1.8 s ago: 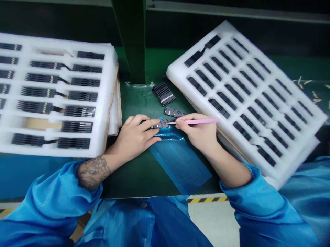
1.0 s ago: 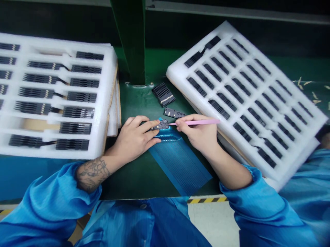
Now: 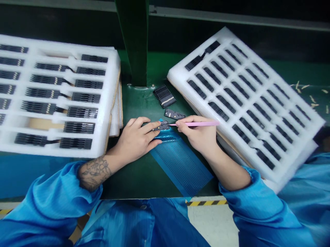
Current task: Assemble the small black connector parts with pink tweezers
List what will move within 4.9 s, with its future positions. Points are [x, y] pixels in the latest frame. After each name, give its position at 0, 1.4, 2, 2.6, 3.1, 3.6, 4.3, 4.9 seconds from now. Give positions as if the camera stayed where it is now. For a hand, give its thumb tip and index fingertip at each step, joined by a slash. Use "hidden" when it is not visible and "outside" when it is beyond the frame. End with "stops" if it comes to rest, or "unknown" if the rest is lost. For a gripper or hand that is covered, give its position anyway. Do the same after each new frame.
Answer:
left hand: [160, 140]/[159, 132] [158, 131]/[166, 123] [160, 130]/[164, 121] stops

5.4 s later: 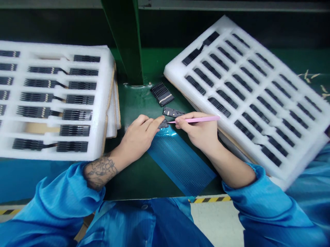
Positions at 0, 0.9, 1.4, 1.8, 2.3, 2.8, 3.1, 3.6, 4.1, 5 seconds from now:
pink tweezers: [194, 120] [195, 121] [179, 130] [191, 119] [185, 119] [177, 119] [190, 121] [179, 130] [193, 126] [186, 126]
blue film sheet: [180, 161] [180, 161] [180, 161] [180, 161] [175, 161] [176, 168] [174, 170] stops
small black connector part: [162, 125] [161, 124] [162, 129] [156, 118] [152, 119] [148, 124] stops
stack of black connector parts: [173, 113] [173, 113] [173, 113] [173, 113] [171, 113] [168, 117] [175, 121] [164, 131] [164, 125] [170, 125]
left hand: [159, 129]/[163, 117] [158, 131]/[165, 124] [158, 132]/[163, 126] [152, 124]/[155, 121] [158, 137]/[154, 121] [157, 148]/[155, 135] [159, 147]/[157, 140] [160, 137]/[158, 125] [152, 125]/[150, 121] [159, 141]/[157, 128]
right hand: [175, 119]/[177, 122] [175, 119]/[177, 122] [168, 134]/[168, 134] [181, 120]/[180, 118] [177, 120]/[177, 121] [167, 124]/[169, 125] [173, 127]/[183, 123] [163, 138]/[172, 135] [172, 129]/[183, 128] [170, 131]/[175, 133]

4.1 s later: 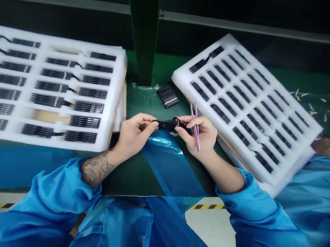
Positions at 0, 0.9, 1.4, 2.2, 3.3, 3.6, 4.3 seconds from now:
pink tweezers: [196, 128] [189, 128] [176, 142] [188, 137] [185, 136] [185, 136] [196, 124]
blue film sheet: [171, 169] [171, 169] [177, 170] [178, 168] [179, 169] stops
stack of black connector parts: [169, 125] [174, 126] [180, 121] stops
left hand: [158, 123]/[156, 121] [163, 140]/[162, 128] [159, 149]/[157, 138] [160, 142]/[159, 137] [162, 141]/[160, 138] [161, 141]/[159, 138] [158, 144]/[156, 140]
right hand: [176, 129]/[187, 129] [174, 131]/[178, 134] [165, 150]/[172, 149] [171, 140]/[169, 133] [166, 140]/[167, 137] [166, 140]/[167, 138] [178, 121]/[179, 122]

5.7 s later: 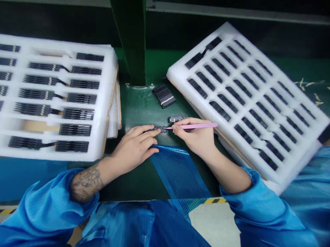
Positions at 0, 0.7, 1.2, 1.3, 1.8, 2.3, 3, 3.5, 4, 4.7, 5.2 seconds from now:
pink tweezers: [192, 126] [195, 125] [177, 137] [183, 137] [192, 124] [187, 138] [182, 141] [196, 131] [193, 131] [197, 130] [194, 130]
blue film sheet: [179, 177] [184, 173] [179, 174] [179, 173] [178, 170] [179, 171] [178, 171] [180, 175] [178, 175] [179, 172] [179, 172]
small black connector part: [158, 130] [160, 130] [156, 136] [157, 136] [159, 136] [154, 138] [154, 138] [160, 138] [160, 137] stops
right hand: [172, 127]/[174, 126] [178, 123]/[178, 124] [167, 139]/[165, 139] [172, 139]/[170, 140] [186, 126]/[179, 122] [167, 143]/[166, 135] [165, 145]/[162, 141] [176, 131]/[176, 130] stops

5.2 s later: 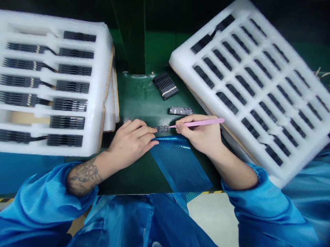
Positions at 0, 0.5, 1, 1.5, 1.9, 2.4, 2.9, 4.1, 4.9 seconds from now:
pink tweezers: [197, 123] [196, 124] [196, 123] [176, 130] [206, 116] [189, 114] [186, 135] [184, 130] [182, 132]
blue film sheet: [179, 167] [180, 167] [181, 174] [180, 176] [182, 167] [176, 150] [177, 162] stops
stack of black connector parts: [180, 110] [180, 110] [180, 110] [180, 110] [178, 111] [175, 110] [163, 128] [80, 165] outside
left hand: [157, 141]/[154, 136] [157, 141]/[155, 136] [161, 146]/[156, 141] [159, 146]/[157, 141] [156, 145]/[160, 141] [149, 128]/[151, 118] [163, 137]/[164, 117] [67, 181]/[49, 177] outside
right hand: [176, 125]/[176, 126] [176, 125]/[175, 126] [176, 125]/[175, 126] [167, 135]/[163, 134] [197, 115]/[192, 120] [183, 116]/[180, 119] [178, 134]/[178, 138] [172, 137]/[174, 135] [170, 138]/[171, 133]

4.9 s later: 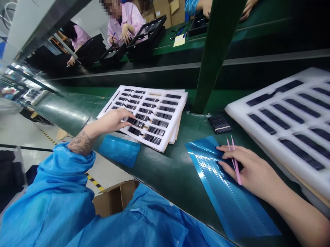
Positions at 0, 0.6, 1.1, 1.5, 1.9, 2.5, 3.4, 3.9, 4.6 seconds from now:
pink tweezers: [235, 161] [232, 158] [236, 161] [235, 159] [239, 163] [250, 161] [266, 167] [250, 154] [246, 163]
blue film sheet: [227, 189] [227, 189] [227, 189] [227, 189] [227, 189] [227, 189] [215, 187] [212, 192] [211, 189]
stack of black connector parts: hidden hidden hidden hidden [169, 143] [229, 148] [231, 142] [222, 143] [223, 143]
left hand: [132, 123]/[135, 119] [139, 120]/[137, 120] [141, 118]/[140, 118] [142, 118]/[141, 116] [174, 148]/[170, 142] [226, 159]/[219, 150] [208, 165]/[211, 150] [212, 166]/[211, 157] [211, 161]/[208, 160]
right hand: [220, 163]/[222, 160] [220, 161]/[222, 158] [220, 163]/[222, 159] [220, 162]/[222, 157] [214, 171]/[227, 165] [235, 156]/[239, 163] [248, 162]/[234, 150] [234, 155]/[226, 144] [218, 162]/[219, 155]

